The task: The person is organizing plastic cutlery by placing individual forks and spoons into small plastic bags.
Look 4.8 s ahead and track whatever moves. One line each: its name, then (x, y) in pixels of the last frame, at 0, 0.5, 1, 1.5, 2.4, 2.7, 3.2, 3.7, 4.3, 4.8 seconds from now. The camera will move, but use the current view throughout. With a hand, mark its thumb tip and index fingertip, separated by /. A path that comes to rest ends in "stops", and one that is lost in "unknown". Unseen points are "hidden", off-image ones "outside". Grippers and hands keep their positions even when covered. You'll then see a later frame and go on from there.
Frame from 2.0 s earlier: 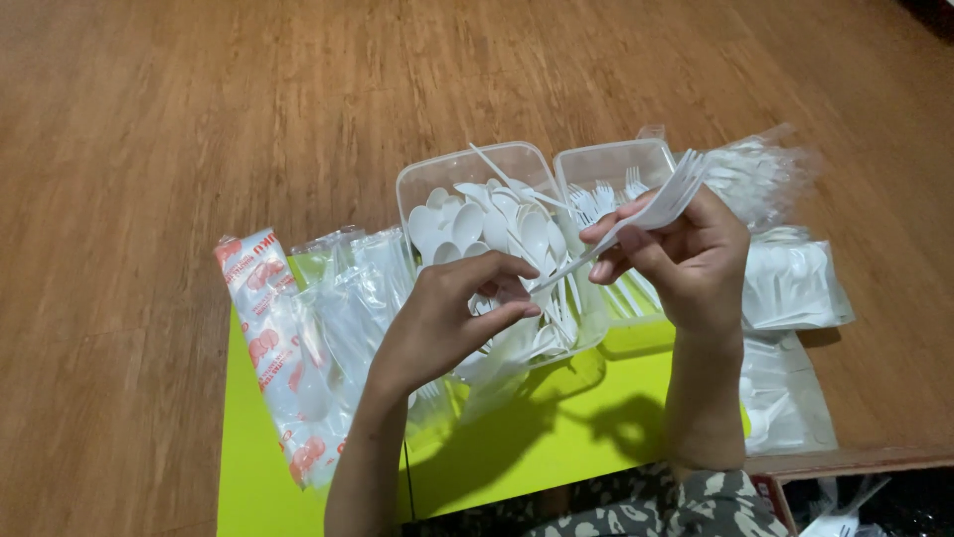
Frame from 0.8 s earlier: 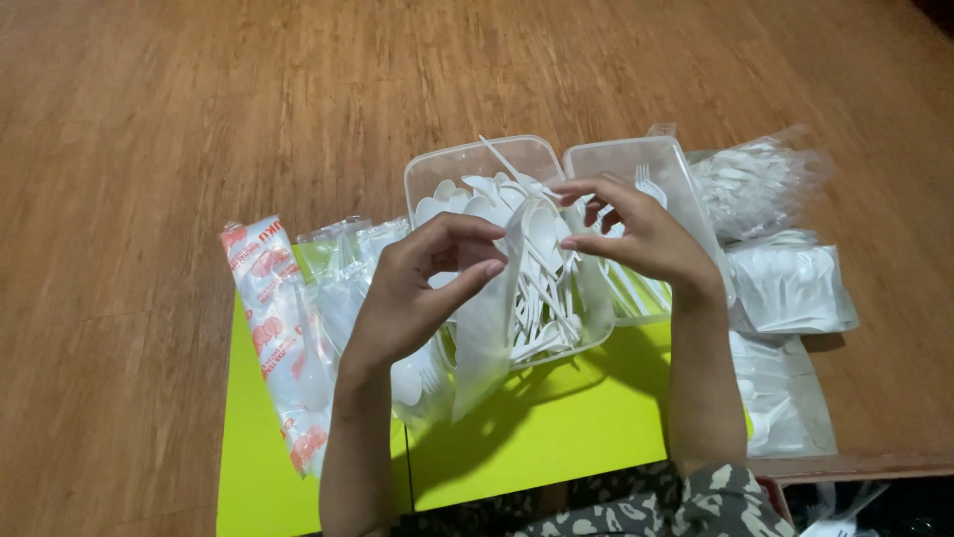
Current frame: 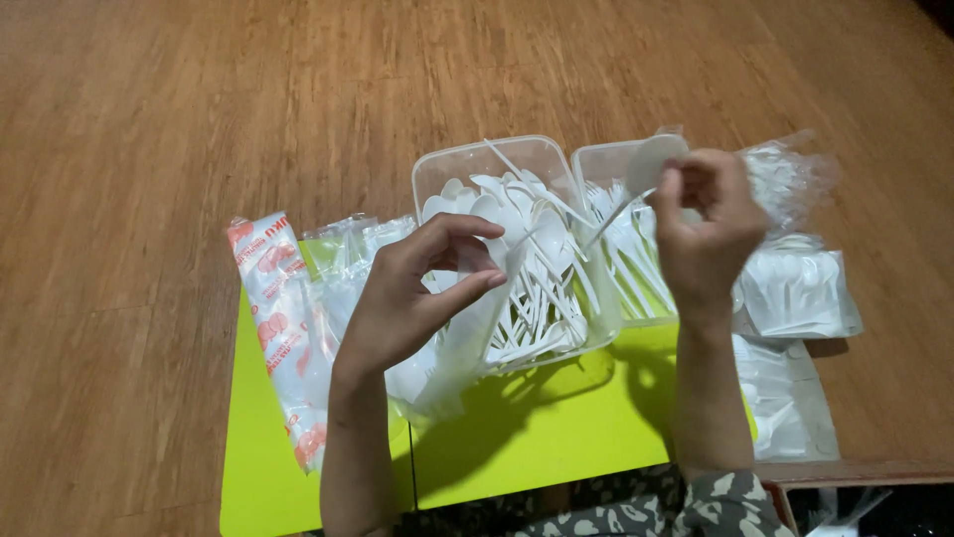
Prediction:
clear plastic bag: (470, 340) (482, 354) (479, 356) (483, 352) (508, 346) (511, 339) (518, 316) (535, 335) (581, 384) (571, 373)
white plastic fork: hidden hidden hidden hidden hidden hidden hidden hidden (589, 373) (588, 352)
white plastic spoon: (626, 201) (676, 231) (687, 231) (667, 236) (537, 270) (535, 265) hidden hidden (606, 380) (595, 360)
left hand: (498, 279)/(497, 231) (528, 307)/(529, 259) (528, 313)/(532, 260) (528, 310)/(536, 258) (531, 299)/(544, 243) (529, 297)/(530, 241) (541, 308)/(544, 242) (581, 374)/(574, 266) (371, 288)/(342, 237) (301, 286)/(275, 245)
right hand: (674, 171)/(682, 160) (761, 205)/(781, 214) (768, 214)/(799, 220) (731, 210)/(760, 217) (557, 271)/(566, 264) (557, 275)/(562, 228) (552, 312)/(536, 299) (607, 374)/(578, 367) (649, 424)/(643, 409) (682, 354)/(697, 352)

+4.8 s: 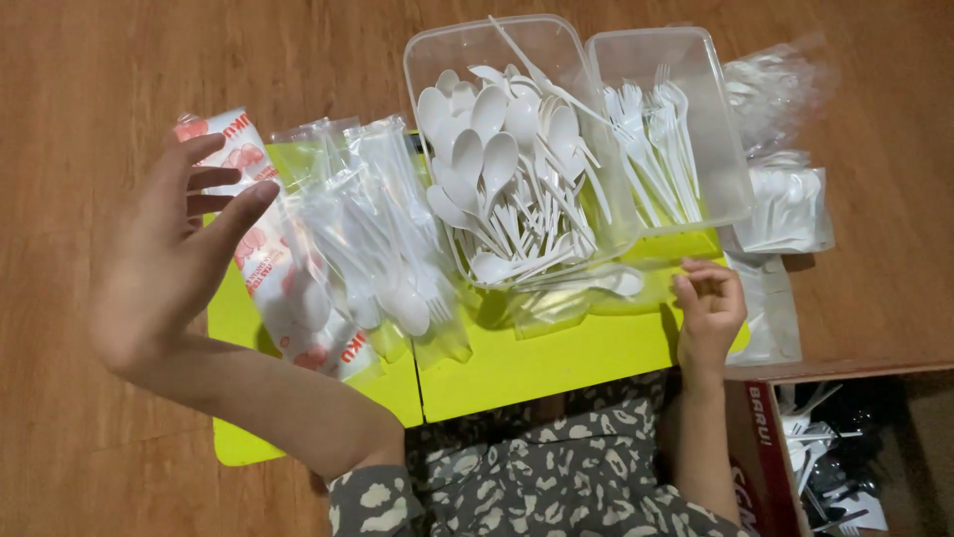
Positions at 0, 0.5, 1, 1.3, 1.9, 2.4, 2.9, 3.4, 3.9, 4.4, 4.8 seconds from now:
clear plastic bag: hidden hidden hidden hidden (355, 378) (362, 381) (381, 388) (483, 319) (589, 239) (556, 251) (545, 259)
left hand: (266, 199)/(227, 146) (271, 208)/(223, 150) (181, 215)/(113, 195) (162, 224)/(83, 204) (160, 221)/(94, 196) (176, 221)/(114, 198) (185, 214)/(120, 189) (517, 326)/(506, 196) (599, 205)/(620, 179) (582, 215)/(591, 175) (575, 215)/(586, 175)
right hand: (678, 282)/(695, 279) (593, 338)/(606, 282) (422, 420)/(392, 399) (393, 404)/(368, 378) (396, 405)/(375, 375) (383, 400)/(385, 383) (422, 382)/(418, 380) (572, 246)/(572, 244) (644, 175)/(643, 169) (667, 147)/(663, 142) (666, 132)/(662, 142)

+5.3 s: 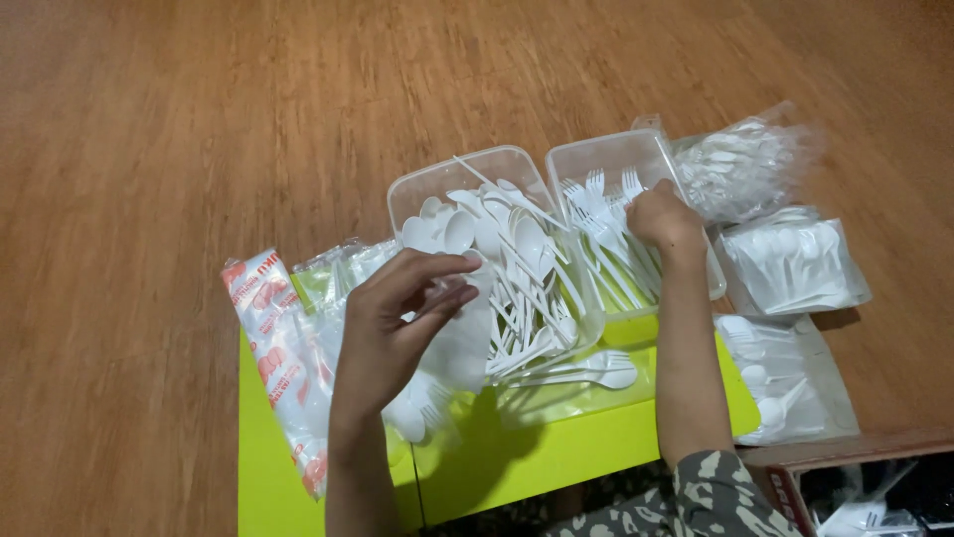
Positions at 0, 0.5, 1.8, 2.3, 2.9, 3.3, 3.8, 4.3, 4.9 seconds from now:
clear plastic bag: (458, 331) (437, 339) (494, 354) (473, 344) (468, 343) (494, 322) (494, 333) (513, 389) (478, 369)
white plastic fork: hidden hidden (562, 248) (492, 239) (483, 236) (437, 225) (427, 247) (562, 315) (513, 264)
white plastic spoon: hidden hidden hidden hidden hidden (512, 167) (505, 226) (499, 278) (690, 301)
left hand: (470, 295)/(472, 266) (452, 307)/(433, 280) (512, 324)/(503, 271) (471, 312)/(452, 251) (465, 306)/(451, 245) (458, 296)/(454, 268) (485, 303)/(482, 265) (521, 374)/(542, 326) (517, 314)/(512, 275)
right hand: (631, 205)/(646, 213) (633, 210)/(647, 220) (594, 237)/(641, 210) (560, 200)/(564, 179) (592, 192)/(599, 191) (614, 212)/(636, 202) (560, 346)/(516, 310) (513, 280)/(480, 223) (797, 230)/(818, 235)

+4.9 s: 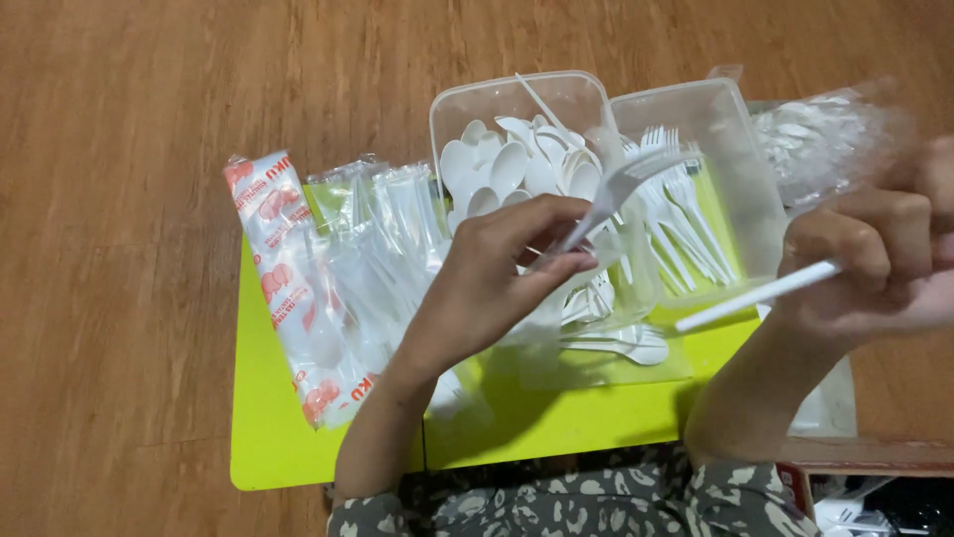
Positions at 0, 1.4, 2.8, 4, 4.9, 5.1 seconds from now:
clear plastic bag: (534, 321) (590, 323) (573, 275) (609, 302) (658, 342) (663, 333)
white plastic fork: (599, 209) (624, 243) hidden hidden (648, 344) (652, 335)
white plastic spoon: (775, 288) (715, 207) hidden hidden (657, 327) (664, 319)
left hand: (591, 268)/(594, 222) (624, 288)/(636, 240) (622, 273)/(637, 238) (650, 314)/(647, 281) (632, 291)/(631, 271) (647, 275)/(653, 260)
right hand: (951, 230)/outside (701, 222)/(712, 158) (588, 288)/(583, 253) (721, 313)/(732, 282) (672, 327)/(651, 302) (681, 326)/(674, 305)

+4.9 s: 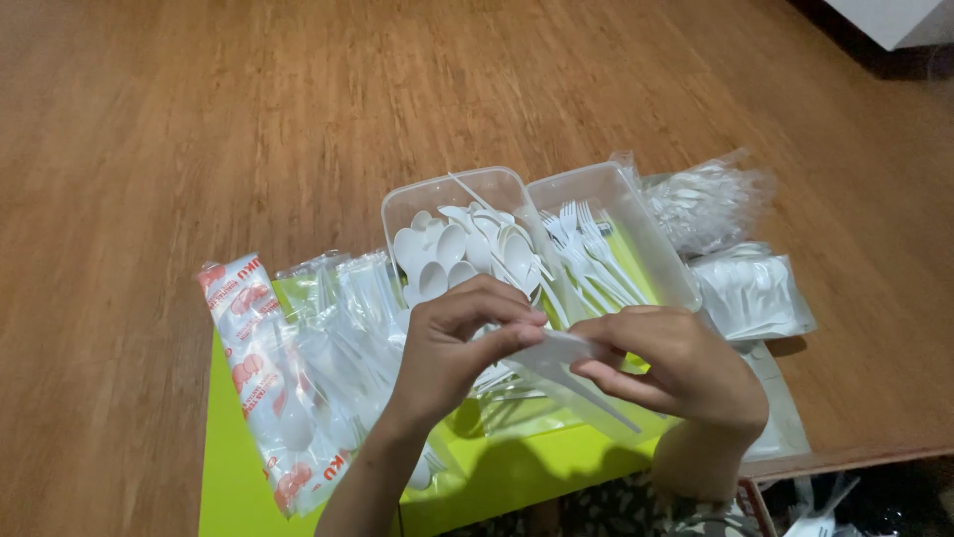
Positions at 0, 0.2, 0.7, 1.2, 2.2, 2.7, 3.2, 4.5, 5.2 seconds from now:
clear plastic bag: (574, 376) (583, 371) (660, 473) outside (705, 482) (627, 503) outside (564, 528) outside
white plastic fork: (566, 379) (576, 374) (656, 475) (673, 478) (704, 484) (625, 508) hidden hidden hidden
white plastic spoon: (571, 364) (582, 359) (664, 469) (679, 472) (707, 477) (628, 499) hidden hidden hidden
small box of bagged cutlery: (771, 406) (771, 406) (771, 406) (771, 406) (704, 384) (715, 406) (745, 493) (669, 530) (642, 527)
left hand: (543, 336)/(540, 320) (556, 323)/(560, 310) (676, 425)/(684, 430) outside (644, 460)/(648, 453) (577, 457)/(578, 452) outside/(568, 533) (554, 502)/(551, 499) outside
right hand: (588, 365)/(567, 345) (602, 365)/(593, 348) (682, 504)/(682, 497) (671, 534)/(696, 520) (722, 432)/(722, 444) (738, 472)/(749, 459) outside/(753, 531) outside/(701, 514) (734, 505)/(705, 482)

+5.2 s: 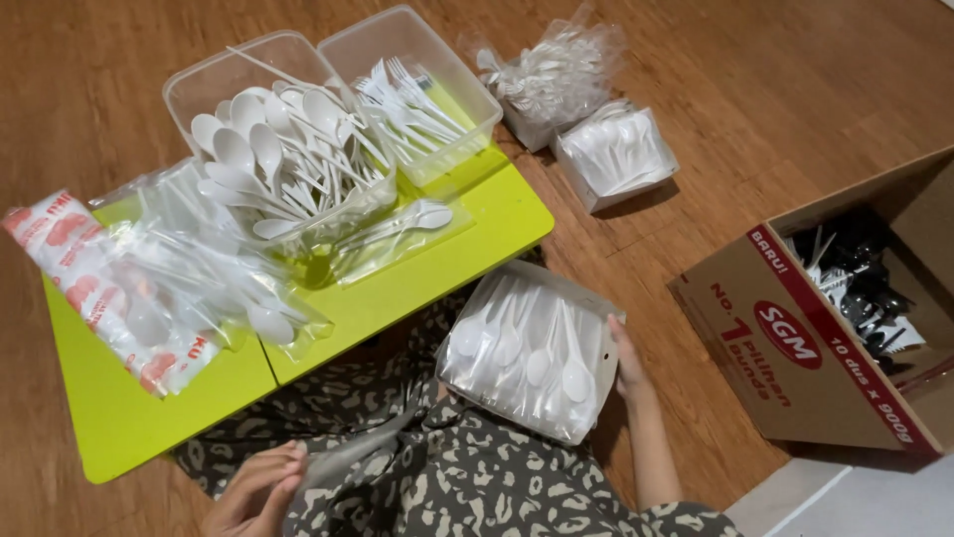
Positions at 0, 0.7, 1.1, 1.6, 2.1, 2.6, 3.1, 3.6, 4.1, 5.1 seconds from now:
clear plastic bag: (400, 237) (400, 237) (400, 237) (400, 237) (400, 237) (400, 237) (400, 237) (400, 237) (400, 237) (452, 308)
white plastic spoon: (405, 227) (405, 227) (405, 227) (405, 227) (405, 227) (405, 227) (405, 227) (405, 227) (405, 227) (465, 317)
clear plastic bag: (358, 446) (351, 433) (405, 428) (453, 396) (472, 354) (480, 341) (449, 337) (443, 340) (496, 333) hidden
small box of bagged cutlery: (531, 351) (471, 376) (453, 389) stops
left hand: (300, 480)/(295, 474) (304, 474)/(298, 470) (358, 489)/(350, 485) (430, 444)/(356, 362) (438, 362)/(413, 335) (460, 347)/(421, 311) (513, 342)/(518, 335) (516, 352)/(512, 325) (489, 353)/(493, 322) (443, 317)/(461, 292)
right hand: (612, 320)/(594, 316) (565, 410)/(547, 381) (537, 402)/(524, 403) (514, 365)/(517, 354) (508, 364)/(516, 329) (513, 360)/(508, 330) (531, 349)/(527, 329) stops

